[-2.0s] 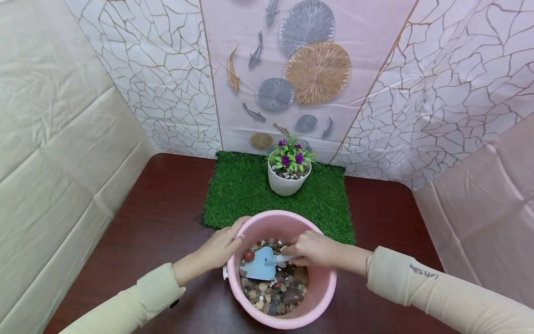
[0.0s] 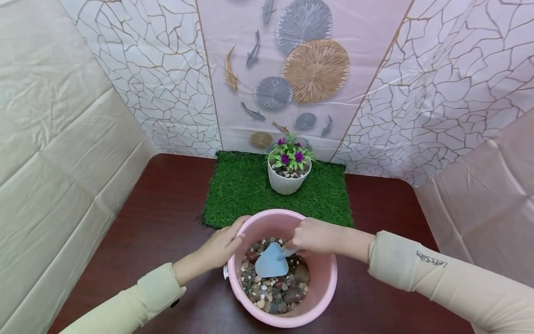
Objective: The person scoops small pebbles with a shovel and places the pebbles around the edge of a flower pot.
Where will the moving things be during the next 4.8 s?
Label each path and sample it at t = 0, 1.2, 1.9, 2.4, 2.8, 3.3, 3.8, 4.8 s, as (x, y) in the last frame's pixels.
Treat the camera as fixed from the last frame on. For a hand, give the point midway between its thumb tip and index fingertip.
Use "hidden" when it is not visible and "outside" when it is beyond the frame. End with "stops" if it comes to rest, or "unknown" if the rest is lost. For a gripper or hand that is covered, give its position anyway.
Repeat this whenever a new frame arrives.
light blue plastic shovel: (275, 260) (269, 272) (268, 272) (269, 271) (270, 266) (278, 250) (288, 238) (298, 197)
scoopful of mixed pebbles: hidden hidden hidden (250, 277) (249, 273) (259, 253) (269, 240) (280, 193)
right hand: (300, 248) (290, 258) (290, 260) (295, 258) (299, 254) (313, 242) (323, 233) (331, 198)

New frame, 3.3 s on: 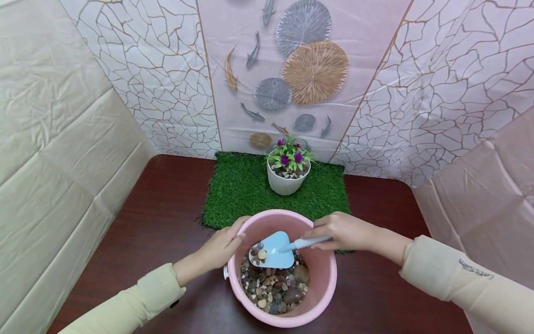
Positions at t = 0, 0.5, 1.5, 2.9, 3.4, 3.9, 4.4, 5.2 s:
light blue plastic shovel: (278, 250) (288, 237) (297, 197) (291, 182) (288, 177) (284, 173) stops
scoopful of mixed pebbles: (259, 253) (269, 240) (280, 193) (278, 173) hidden hidden hidden hidden
right hand: (312, 242) (322, 233) (330, 198) (311, 187) (305, 181) (299, 178) stops

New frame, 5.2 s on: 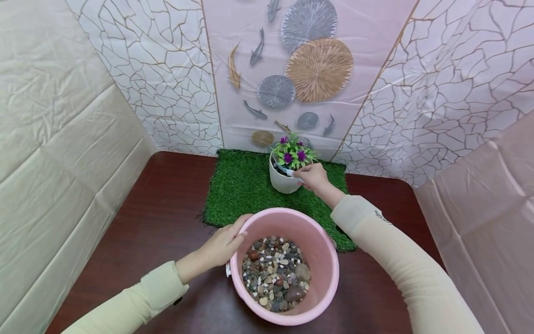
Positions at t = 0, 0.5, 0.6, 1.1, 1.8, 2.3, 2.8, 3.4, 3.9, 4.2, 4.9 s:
light blue plastic shovel: (285, 170) (285, 170) (286, 170) (288, 175) (291, 187) (287, 191) (292, 219) (285, 250) (277, 263) stops
right hand: (299, 173) (300, 174) (300, 173) (306, 180) (313, 193) (319, 199) (329, 218) (321, 247) (305, 258) (301, 258) (300, 260)

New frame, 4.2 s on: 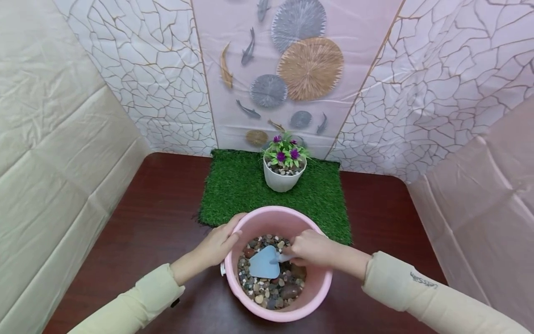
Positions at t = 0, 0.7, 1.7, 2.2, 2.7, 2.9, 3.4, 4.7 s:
light blue plastic shovel: (268, 262) (268, 263) (266, 254) (275, 235) (287, 217) (293, 209) (304, 195) (320, 170)
few small brown pebbles: hidden hidden (246, 258) (255, 236) (266, 216) (273, 205) (285, 189) hidden
right hand: (296, 255) (294, 257) (297, 246) (309, 231) (324, 215) (330, 208) (337, 197) (344, 173)

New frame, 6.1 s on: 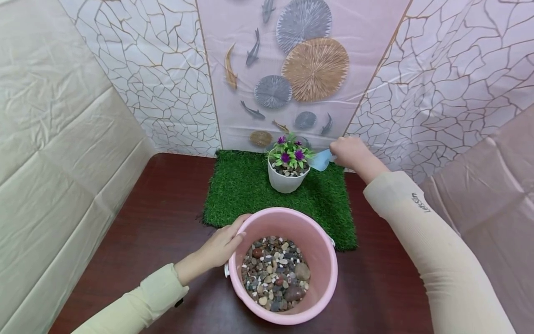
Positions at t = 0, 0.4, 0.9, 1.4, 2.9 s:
light blue plastic shovel: (321, 161) (321, 162) (324, 169) (329, 182) (335, 207)
right hand: (342, 159) (343, 162) (348, 171) (354, 186) (346, 229)

